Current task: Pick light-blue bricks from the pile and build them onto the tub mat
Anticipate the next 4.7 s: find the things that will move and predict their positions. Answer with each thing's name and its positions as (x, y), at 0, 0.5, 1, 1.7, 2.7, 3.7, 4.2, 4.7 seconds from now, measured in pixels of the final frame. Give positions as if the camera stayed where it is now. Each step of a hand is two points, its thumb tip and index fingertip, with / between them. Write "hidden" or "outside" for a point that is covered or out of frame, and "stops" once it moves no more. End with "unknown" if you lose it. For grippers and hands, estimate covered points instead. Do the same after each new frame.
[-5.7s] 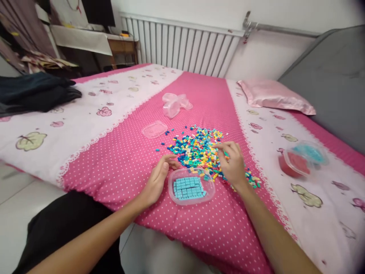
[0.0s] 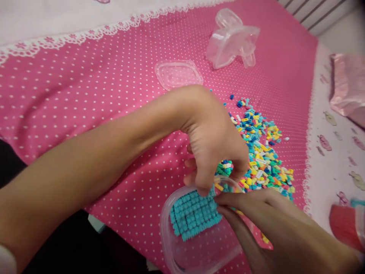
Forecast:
left hand: (199, 192)/(222, 192) (198, 191)/(221, 190) (196, 191)/(219, 189) (195, 191)/(220, 190) (217, 187)/(229, 183) (225, 130)/(230, 131) (228, 130)/(228, 131) (230, 138)/(233, 139)

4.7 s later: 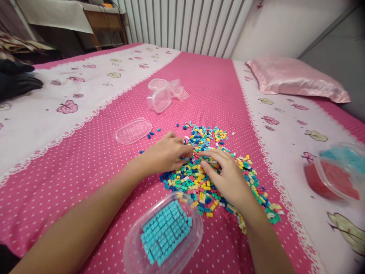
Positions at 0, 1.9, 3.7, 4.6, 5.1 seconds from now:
light-blue brick: hidden hidden hidden (193, 217) (158, 254)
left hand: (185, 160)/(188, 159) (191, 155)/(200, 152) (193, 161)/(205, 156) (186, 173)/(198, 154) (189, 173)/(199, 153)
right hand: (201, 161)/(196, 157) (176, 245)/(169, 253) (199, 165)/(199, 155) (197, 215)/(195, 211) (163, 248)/(169, 263)

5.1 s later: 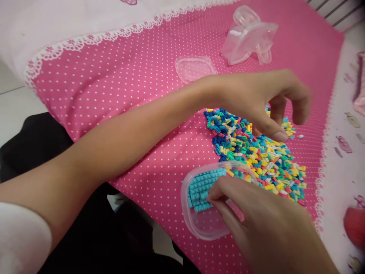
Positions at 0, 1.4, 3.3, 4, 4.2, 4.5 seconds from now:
left hand: (286, 142)/(298, 127) (287, 140)/(297, 127) (250, 127)/(256, 127) (252, 135)/(252, 133) (251, 133)/(252, 132) (250, 132)/(251, 130)

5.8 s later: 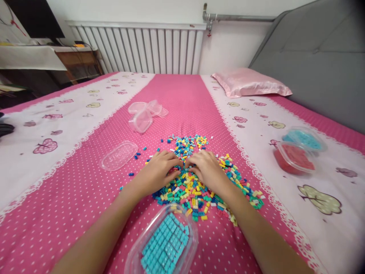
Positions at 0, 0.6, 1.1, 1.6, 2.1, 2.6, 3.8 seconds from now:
light-blue brick: hidden hidden hidden (173, 264) (178, 257) stops
left hand: (182, 170)/(184, 168) (186, 172)/(182, 173) (187, 172)/(184, 174) (175, 169)/(174, 165) (178, 171)/(179, 165) stops
right hand: (188, 167)/(185, 169) (186, 170)/(186, 168) (187, 171)/(185, 169) (183, 239)/(179, 253) (183, 249)/(181, 256) (181, 245)/(180, 255) (183, 244)/(180, 255)

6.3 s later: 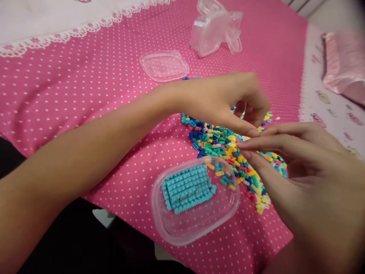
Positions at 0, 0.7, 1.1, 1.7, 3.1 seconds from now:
light-blue brick: hidden (251, 138) (216, 186) (197, 187) (197, 186)
left hand: (259, 138)/(249, 139) (248, 141)/(240, 138) (254, 141)/(241, 137) (257, 138)/(239, 134) (250, 137)/(242, 133)
right hand: (245, 148)/(242, 146) (251, 147)/(261, 130) (236, 178)/(222, 181) (217, 180)/(197, 185) (212, 182)/(201, 190)

